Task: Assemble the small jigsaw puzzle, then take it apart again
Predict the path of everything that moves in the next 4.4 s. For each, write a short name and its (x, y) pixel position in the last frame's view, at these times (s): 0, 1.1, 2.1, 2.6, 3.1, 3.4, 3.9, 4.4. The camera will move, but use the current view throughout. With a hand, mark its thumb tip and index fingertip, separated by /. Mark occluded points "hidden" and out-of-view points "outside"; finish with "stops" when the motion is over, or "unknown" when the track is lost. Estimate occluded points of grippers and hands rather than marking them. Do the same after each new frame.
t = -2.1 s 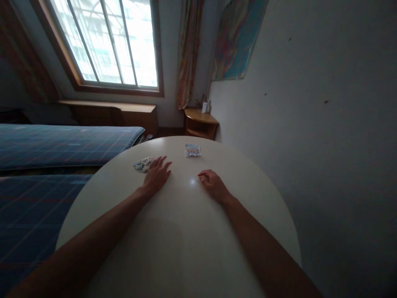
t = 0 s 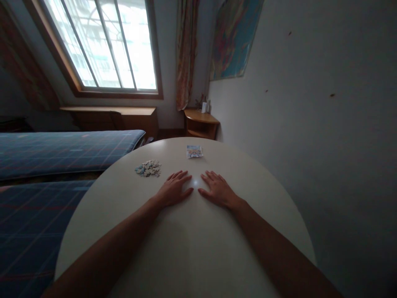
pile of small jigsaw puzzle pieces: (149, 169) (148, 165) (195, 190) stops
left hand: (192, 189)/(192, 176) (163, 166)/(158, 159) (199, 198)/(201, 179) (190, 201)/(196, 187) (191, 191)/(193, 190) (193, 189)/(195, 189) (192, 187)/(193, 187) (192, 182)/(192, 182)
right hand: (198, 190)/(201, 175) (198, 189)/(201, 175) (202, 188)/(199, 179) (199, 196)/(194, 187) (201, 189)/(199, 184) (202, 188)/(199, 184) stops

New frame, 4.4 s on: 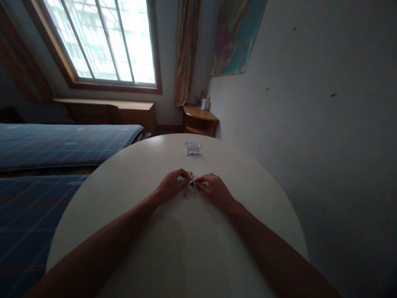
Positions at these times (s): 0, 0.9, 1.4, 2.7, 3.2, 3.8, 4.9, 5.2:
left hand: (190, 179)/(189, 179) (179, 179)/(180, 177) (180, 178)/(181, 179) (177, 185)/(175, 184) (174, 189)/(172, 187) (185, 183)/(183, 186) (183, 187)/(183, 186) (184, 187)/(182, 187)
right hand: (197, 183)/(194, 182) (216, 178)/(214, 179) (214, 180)/(213, 181) (213, 174)/(213, 171) (210, 177)/(209, 175) (192, 184)/(191, 180) (213, 186)/(214, 188) (211, 187)/(212, 189)

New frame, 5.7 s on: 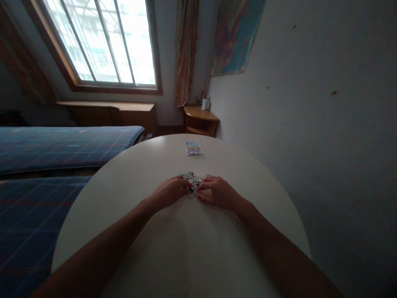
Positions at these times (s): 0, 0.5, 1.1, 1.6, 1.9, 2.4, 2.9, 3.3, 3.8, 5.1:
left hand: (188, 190)/(192, 188) (177, 176)/(179, 178) (173, 181)/(175, 182) (179, 188)/(179, 187) (178, 186)/(178, 186) (173, 177)/(175, 180) (175, 183)/(178, 185) (191, 199)/(191, 196) (186, 194)/(187, 195) (182, 184)/(184, 186)
right hand: (199, 196)/(198, 193) (205, 189)/(201, 189) (204, 191)/(202, 190) (201, 193)/(200, 192) (207, 191)/(207, 191) (206, 196)/(203, 197) (202, 199)/(201, 200) (202, 198)/(203, 199) (198, 191)/(194, 184) (214, 179)/(214, 182)

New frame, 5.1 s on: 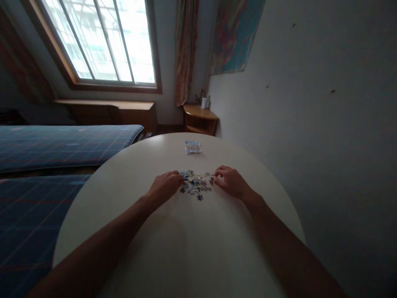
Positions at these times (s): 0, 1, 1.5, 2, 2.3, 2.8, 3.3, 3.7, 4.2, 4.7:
left hand: (181, 181)/(183, 184) (170, 173)/(171, 176) (171, 174)/(173, 175) (191, 189)/(193, 188) (191, 186)/(195, 179) (190, 182)/(194, 183) (186, 176)/(188, 177) (183, 176)/(185, 176) (183, 176)/(184, 176) (189, 182)/(191, 182)
right hand: (213, 177)/(213, 179) (200, 191)/(198, 188) (197, 194)/(195, 194) (198, 191)/(198, 190) (199, 188)/(199, 186) (200, 183)/(199, 180) (205, 181)/(202, 180) (204, 187)/(203, 187) (203, 183)/(201, 178) (203, 184)/(201, 182)

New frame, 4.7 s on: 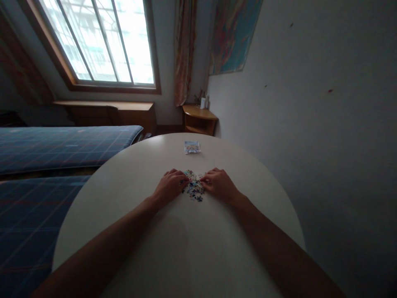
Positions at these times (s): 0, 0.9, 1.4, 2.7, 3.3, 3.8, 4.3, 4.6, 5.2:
left hand: (189, 182)/(190, 182) (175, 171)/(176, 171) (175, 175)/(176, 176) (178, 184)/(178, 184) (174, 178)/(177, 181) (180, 187)/(180, 186) (181, 180)/(181, 183) (183, 181)/(184, 183) (199, 203)/(209, 195)

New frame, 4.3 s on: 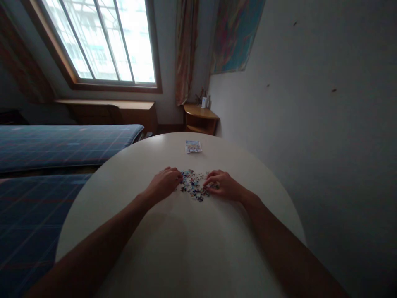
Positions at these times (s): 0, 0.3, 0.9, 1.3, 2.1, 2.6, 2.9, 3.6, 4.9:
left hand: (182, 179)/(182, 182) (184, 180)/(185, 183) (200, 203)/(210, 194) (200, 203)/(209, 195) (191, 185)/(196, 182) (190, 183)/(193, 180) (191, 182)/(193, 181) (186, 177)/(187, 177) (190, 179)/(192, 180)
right hand: (206, 189)/(204, 187) (207, 187)/(203, 184) (208, 188)/(205, 185) (207, 182)/(206, 182) (202, 179)/(200, 179) (206, 173)/(205, 173) (203, 178)/(204, 176) (204, 176)/(204, 176) (209, 177)/(210, 177)

